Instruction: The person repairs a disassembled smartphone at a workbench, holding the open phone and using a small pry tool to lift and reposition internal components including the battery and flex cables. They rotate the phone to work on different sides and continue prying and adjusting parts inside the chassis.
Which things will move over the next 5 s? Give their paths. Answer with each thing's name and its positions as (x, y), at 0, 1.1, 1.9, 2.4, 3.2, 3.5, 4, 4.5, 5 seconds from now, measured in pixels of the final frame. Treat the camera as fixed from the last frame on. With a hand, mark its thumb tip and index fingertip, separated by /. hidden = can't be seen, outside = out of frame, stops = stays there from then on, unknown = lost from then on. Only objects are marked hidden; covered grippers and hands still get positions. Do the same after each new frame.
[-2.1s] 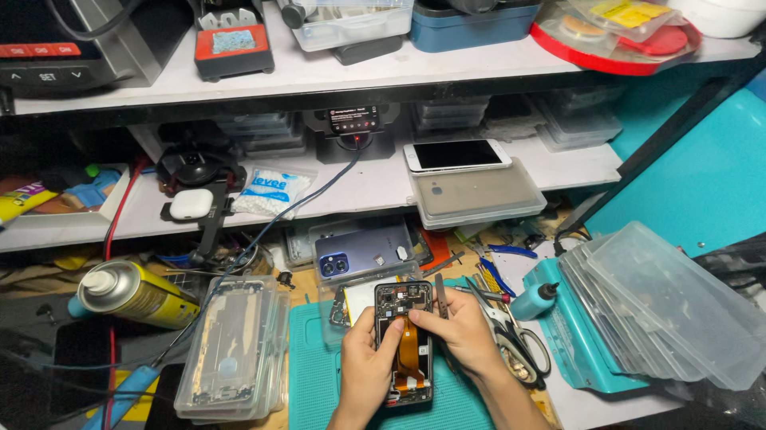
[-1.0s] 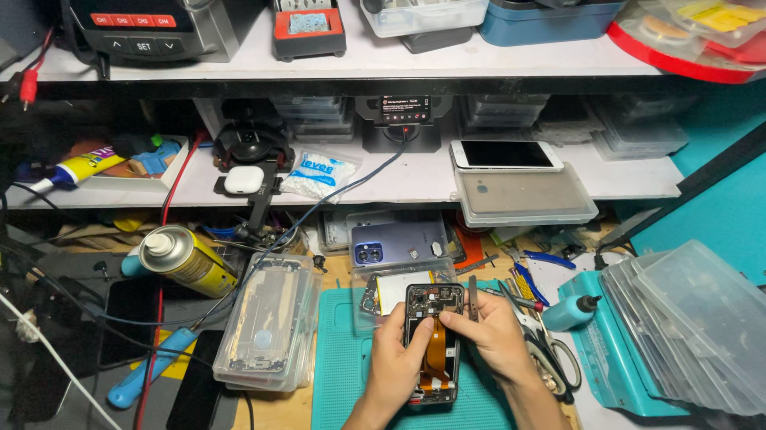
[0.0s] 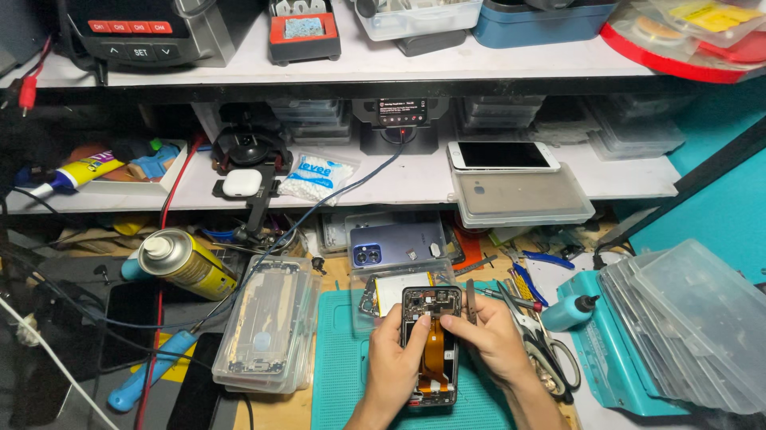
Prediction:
open smartphone chassis with orange flex cable: (430, 346) (426, 348) (426, 350) (425, 351) (426, 351) (420, 357) (406, 307) (375, 309) (393, 319)
dark metal tweezers: (472, 308) (467, 311) (468, 312) (466, 314) (468, 310) (469, 305) (479, 294) (485, 320) (466, 339)
left hand: (428, 317)/(430, 315) (423, 322)/(424, 318) (422, 326)/(426, 318) (423, 323)/(426, 318) (421, 320)/(427, 316) (422, 327)/(431, 316) (409, 337)/(392, 286) (399, 341)/(384, 277) (430, 343)/(395, 291)
right hand: (446, 320)/(437, 307) (437, 321)/(435, 311) (437, 322)/(435, 310) (437, 324)/(434, 312) (438, 320)/(432, 310) (447, 310)/(437, 305) (466, 294)/(465, 299) (457, 330)/(451, 296) (441, 342)/(441, 317)

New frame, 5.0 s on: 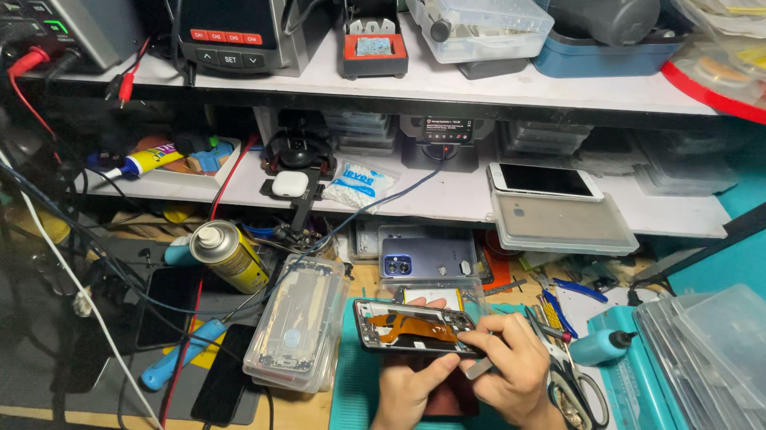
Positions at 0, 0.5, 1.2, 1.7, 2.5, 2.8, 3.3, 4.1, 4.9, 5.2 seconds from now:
dark metal tweezers: (492, 358) (488, 370) (490, 364) (496, 367) (494, 373) (495, 372) (492, 371) (494, 376) stops
left hand: (454, 358)/(422, 302) (462, 358)/(427, 306) (460, 357)/(422, 304) (454, 365)/(420, 300) (454, 365)/(418, 299) (456, 362)/(420, 298) (461, 358)/(421, 298) (461, 360)/(424, 299) (455, 357)/(433, 314) (455, 358)/(424, 307)

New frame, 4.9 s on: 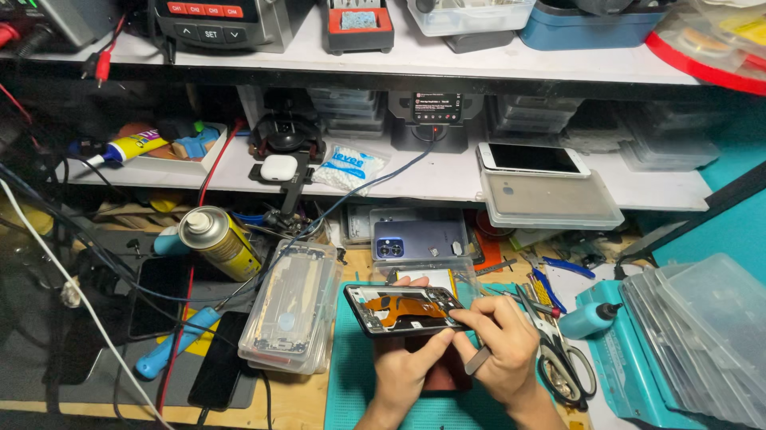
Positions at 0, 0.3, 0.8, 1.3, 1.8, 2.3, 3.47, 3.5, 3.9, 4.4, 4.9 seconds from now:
dark metal tweezers: (487, 351) (486, 352) (485, 345) (489, 340) (501, 362) (493, 375) (482, 367) stops
left hand: (448, 334)/(426, 294) (448, 335)/(417, 287) (451, 331)/(413, 281) (449, 336)/(409, 278) (423, 336)/(432, 285) (424, 341)/(436, 284) (424, 330)/(433, 286) stops
right hand: (457, 331)/(459, 311) (456, 334)/(459, 314) (456, 331)/(459, 308) (455, 325)/(461, 299) (468, 341)/(463, 319) (460, 353)/(456, 326) (455, 338)/(452, 318) (455, 335)/(452, 316) (457, 338)/(456, 317) (450, 340)/(453, 318) (450, 343)/(454, 320)

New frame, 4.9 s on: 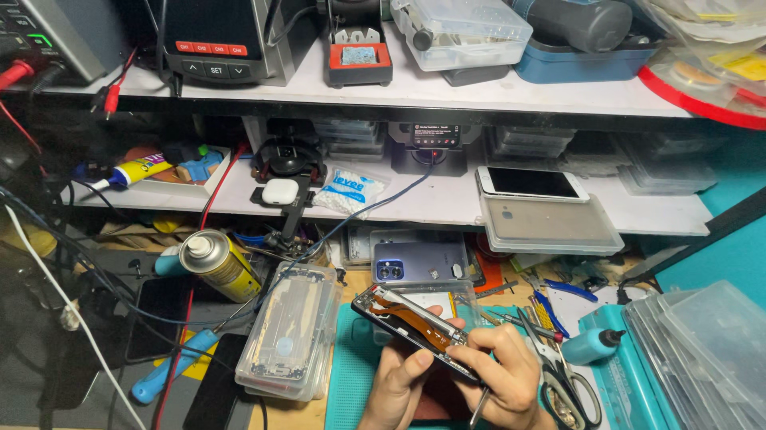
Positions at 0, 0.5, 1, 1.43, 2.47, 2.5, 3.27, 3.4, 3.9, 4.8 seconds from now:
open smartphone chassis with orange flex cable: (418, 330) (411, 306) (433, 317) (445, 333) (450, 351) (450, 351) (451, 347) (450, 349) (448, 349) (441, 355)
dark metal tweezers: (483, 398) (508, 376) (496, 343) (490, 336) (497, 325) (497, 324) (492, 331) (492, 331) (490, 330) (476, 342)
left hand: (427, 355)/(435, 310) (397, 324)/(425, 303) (428, 339)/(437, 319) (440, 354)/(446, 330) (444, 355)/(450, 347) (444, 353)/(450, 347) (445, 347)/(446, 351) (444, 349)/(446, 352) (443, 349)/(445, 344) (425, 319)/(430, 323)
right hand: (450, 369)/(455, 346) (479, 370)/(477, 317) (453, 344)/(456, 312) (447, 338)/(448, 323) (460, 324)/(456, 318) (459, 324)/(456, 318) (453, 329)/(449, 317) (454, 328)/(450, 317) (456, 320)/(450, 316) (447, 328)/(438, 321)

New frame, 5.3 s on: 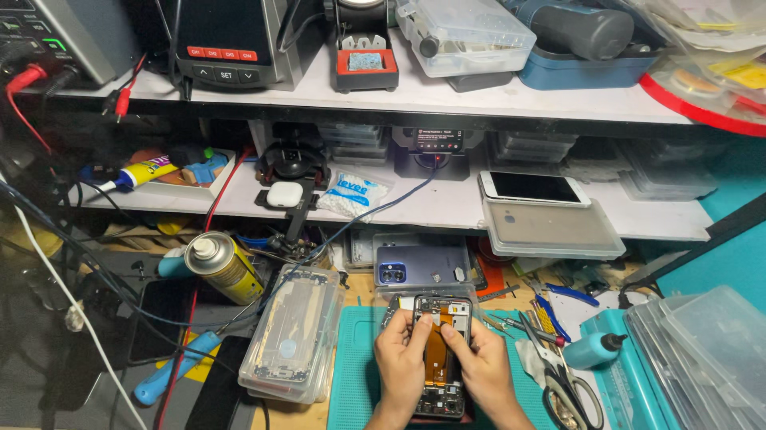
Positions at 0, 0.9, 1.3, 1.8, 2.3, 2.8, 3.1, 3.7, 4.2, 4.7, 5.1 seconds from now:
open smartphone chassis with orange flex cable: (440, 357) (430, 342) (457, 372) (426, 304) (442, 319) (447, 324) (445, 326) (445, 337) (446, 346) (439, 356) (445, 366)
dark metal tweezers: (479, 342) (482, 337) (496, 332) (490, 332) (488, 334) (488, 335) (489, 335) (489, 332) (490, 332) (487, 333) (498, 332)
left hand: (426, 317)/(429, 322) (404, 308)/(399, 302) (426, 345)/(430, 323) (413, 327)/(406, 310) (446, 348)/(443, 326) (450, 352)/(448, 331) (447, 347)/(448, 331) (444, 339)/(442, 330) (445, 345)/(446, 328) (435, 329)/(438, 323) (445, 340)/(443, 330)
right hand: (447, 330)/(437, 321) (451, 325)/(443, 330) (466, 345)/(463, 347) (460, 328)/(449, 321) (450, 342)/(447, 322) (452, 335)/(450, 322) (451, 332)/(448, 322) (450, 330)/(446, 320) (455, 325)/(447, 317) (456, 335)/(446, 325) (462, 325)/(454, 323)

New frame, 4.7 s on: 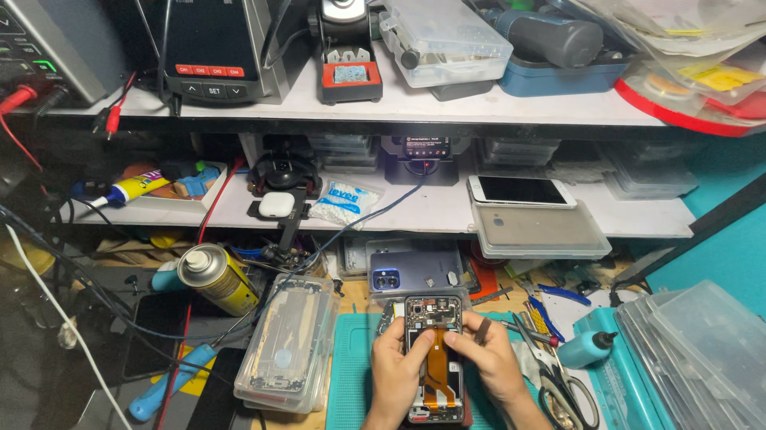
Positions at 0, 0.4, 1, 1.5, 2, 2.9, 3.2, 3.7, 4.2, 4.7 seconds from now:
open smartphone chassis with orange flex cable: (434, 360) (441, 369) (436, 373) (434, 368) (439, 368) (406, 371) stops
dark metal tweezers: (481, 334) (492, 333) (487, 337) (490, 333) (491, 329) (478, 301) (455, 292) (420, 264) (418, 256) (426, 269)
left hand: (430, 333)/(433, 326) (440, 343)/(438, 334) (434, 338)/(437, 333) (433, 336)/(431, 328) (416, 336)/(425, 328) (378, 339)/(385, 327) (380, 338)/(375, 319) stops
right hand: (451, 337)/(441, 329) (457, 328)/(449, 326) (452, 335)/(445, 330) (455, 330)/(452, 326) (455, 331)/(450, 327) (468, 305)/(465, 295) (444, 294)/(439, 282) (407, 262)/(405, 251) (408, 258)/(404, 251) (428, 275)/(423, 258)

